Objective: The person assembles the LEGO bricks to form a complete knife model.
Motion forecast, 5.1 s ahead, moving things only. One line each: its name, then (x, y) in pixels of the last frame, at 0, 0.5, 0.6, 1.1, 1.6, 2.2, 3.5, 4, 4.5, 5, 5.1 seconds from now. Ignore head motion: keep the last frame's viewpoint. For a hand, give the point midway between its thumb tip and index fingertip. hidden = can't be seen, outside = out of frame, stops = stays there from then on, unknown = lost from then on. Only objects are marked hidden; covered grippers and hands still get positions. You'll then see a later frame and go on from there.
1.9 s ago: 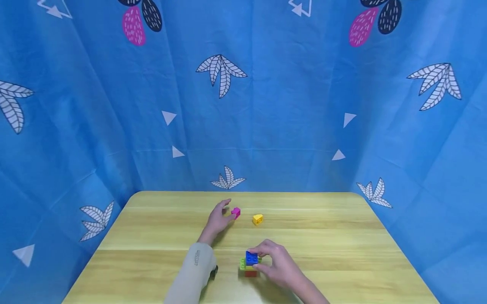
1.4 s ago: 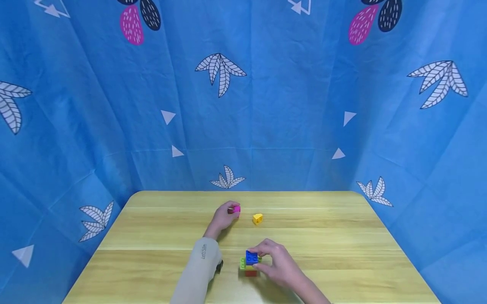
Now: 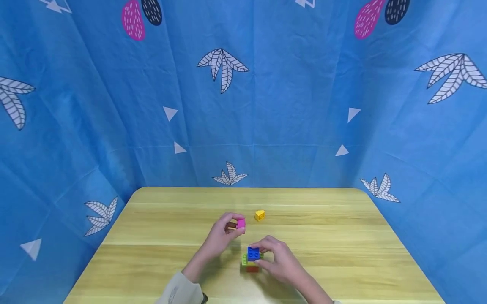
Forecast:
pink square LEGO brick: (241, 224) (240, 237) (241, 238) (242, 243) (245, 246) (245, 247) (250, 249) stops
left hand: (247, 222) (246, 237) (246, 238) (249, 243) (252, 245) (253, 246) (257, 249) stops

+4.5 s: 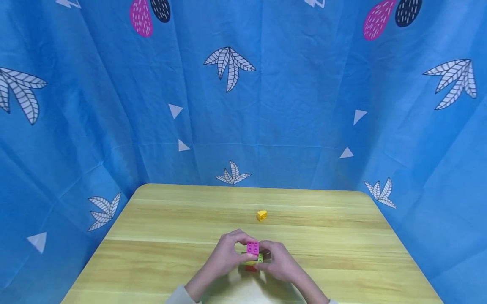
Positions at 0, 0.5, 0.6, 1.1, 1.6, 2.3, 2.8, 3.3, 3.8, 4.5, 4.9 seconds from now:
left hand: (259, 249) (259, 250) (259, 250) (260, 250) (261, 248) (261, 249) (252, 258) stops
right hand: (254, 258) (253, 259) (253, 259) (254, 259) (259, 259) (260, 259) (260, 261) (262, 256) (270, 219) (261, 216) (262, 218)

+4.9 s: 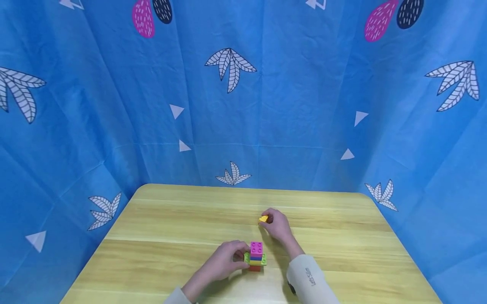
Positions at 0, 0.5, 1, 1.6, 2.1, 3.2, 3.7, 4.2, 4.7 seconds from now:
yellow sloped LEGO brick: (263, 219) (265, 218) (264, 220) (266, 223) (267, 229) (262, 243) stops
right hand: (262, 218) (264, 218) (264, 219) (263, 222) (265, 230) (258, 246) (256, 248) stops

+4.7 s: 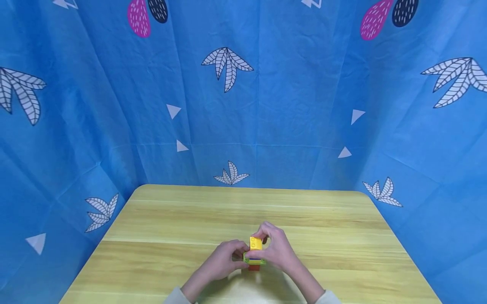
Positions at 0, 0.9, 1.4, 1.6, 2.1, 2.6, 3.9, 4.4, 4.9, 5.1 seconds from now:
pink square LEGO brick: hidden hidden hidden hidden hidden hidden (253, 250) (253, 231) (256, 220) (257, 217)
yellow sloped LEGO brick: (256, 243) (256, 245) (256, 245) (256, 245) (256, 245) (256, 245) (253, 240) (252, 222) (256, 213) (257, 210)
red, green, yellow and blue LEGO stack: (254, 263) (255, 262) (255, 262) (255, 263) (255, 263) (255, 263) (253, 259) (254, 243) (256, 236) (256, 234)
left hand: (252, 260) (252, 260) (252, 259) (252, 260) (252, 260) (252, 260) (251, 255) (254, 241) (256, 233) (257, 230)
right hand: (252, 248) (253, 248) (253, 247) (253, 248) (253, 247) (254, 247) (259, 250) (259, 235) (260, 231) (259, 231)

